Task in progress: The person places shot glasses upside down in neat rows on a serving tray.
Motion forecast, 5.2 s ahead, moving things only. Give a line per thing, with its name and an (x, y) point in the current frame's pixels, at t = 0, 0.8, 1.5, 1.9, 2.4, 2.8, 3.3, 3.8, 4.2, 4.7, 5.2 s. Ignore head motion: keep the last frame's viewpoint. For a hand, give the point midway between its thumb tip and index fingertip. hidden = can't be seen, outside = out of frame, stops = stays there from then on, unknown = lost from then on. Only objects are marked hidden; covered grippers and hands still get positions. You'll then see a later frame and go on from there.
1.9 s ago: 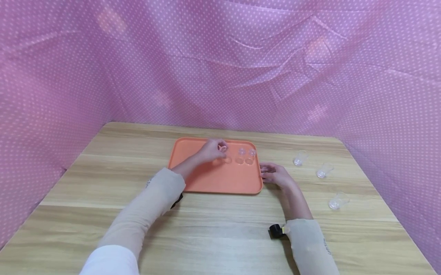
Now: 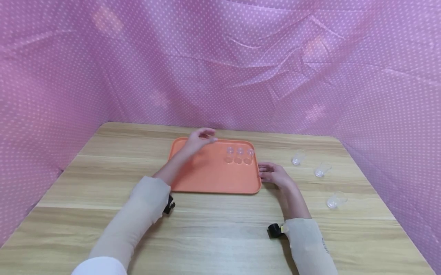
clear shot glass: (336, 201) (336, 201) (336, 201) (336, 201) (336, 201) (336, 201) (335, 200) (327, 188) (313, 176) (292, 168) (274, 165)
left hand: (213, 137) (163, 153) (164, 162) stops
right hand: (255, 169) (256, 170) (286, 155) (348, 170) (339, 195) (332, 200) (331, 200) (323, 188) (308, 176) (287, 168) (269, 165)

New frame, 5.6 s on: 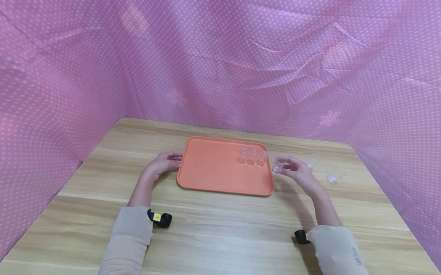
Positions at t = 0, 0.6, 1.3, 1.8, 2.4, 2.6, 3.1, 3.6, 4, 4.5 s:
clear shot glass: (279, 166) (263, 158) (241, 155) (230, 153) (220, 151) (217, 150) (214, 148) (209, 145) (209, 146) (204, 149)
right hand: (274, 165) (257, 157) (236, 153) (224, 152) (214, 151) (212, 150) (208, 147) (206, 147) (205, 146) (202, 147)

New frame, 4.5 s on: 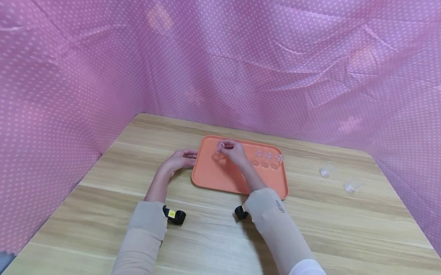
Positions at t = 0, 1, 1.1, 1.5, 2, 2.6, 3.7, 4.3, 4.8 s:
right hand: (217, 146) (222, 149) (222, 149) (220, 149) (220, 149) (236, 137) (345, 155) (356, 174) unknown

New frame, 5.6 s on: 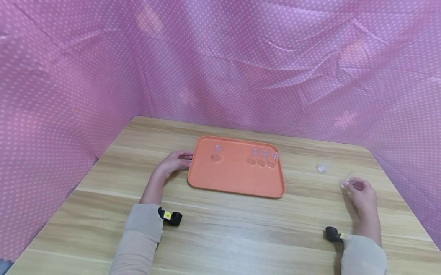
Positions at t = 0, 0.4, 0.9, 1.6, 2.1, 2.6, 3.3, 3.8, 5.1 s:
clear shot glass: (347, 183) (347, 177) (332, 163) (295, 158) (278, 152) (259, 150) (248, 147) (240, 144) (232, 150)
right hand: (342, 180) (341, 176) (328, 163) (290, 156) (272, 151) (256, 149) (244, 147) (239, 145) (228, 147)

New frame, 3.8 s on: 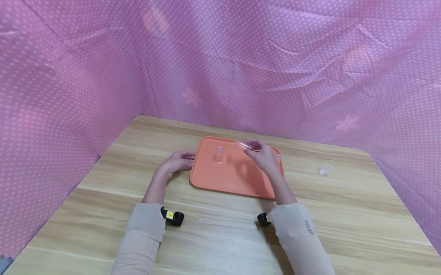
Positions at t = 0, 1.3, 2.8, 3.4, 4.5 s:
clear shot glass: (243, 145) (234, 151) (230, 155) stops
right hand: (242, 147) (231, 147) (239, 140) (295, 129) (332, 162)

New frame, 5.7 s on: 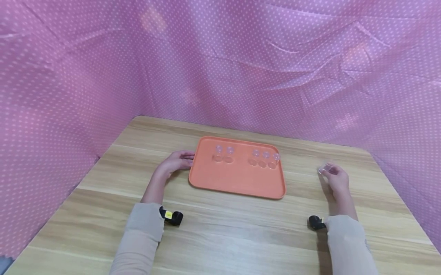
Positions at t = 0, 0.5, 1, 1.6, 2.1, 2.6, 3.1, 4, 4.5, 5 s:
clear shot glass: (323, 169) (320, 161) (307, 150) (286, 145) (271, 139) (257, 139) (253, 140) (246, 146) (242, 153) (240, 156)
right hand: (320, 166) (315, 159) (302, 148) (279, 144) (266, 142) (257, 142) (254, 141) (242, 144) (240, 149) (238, 150)

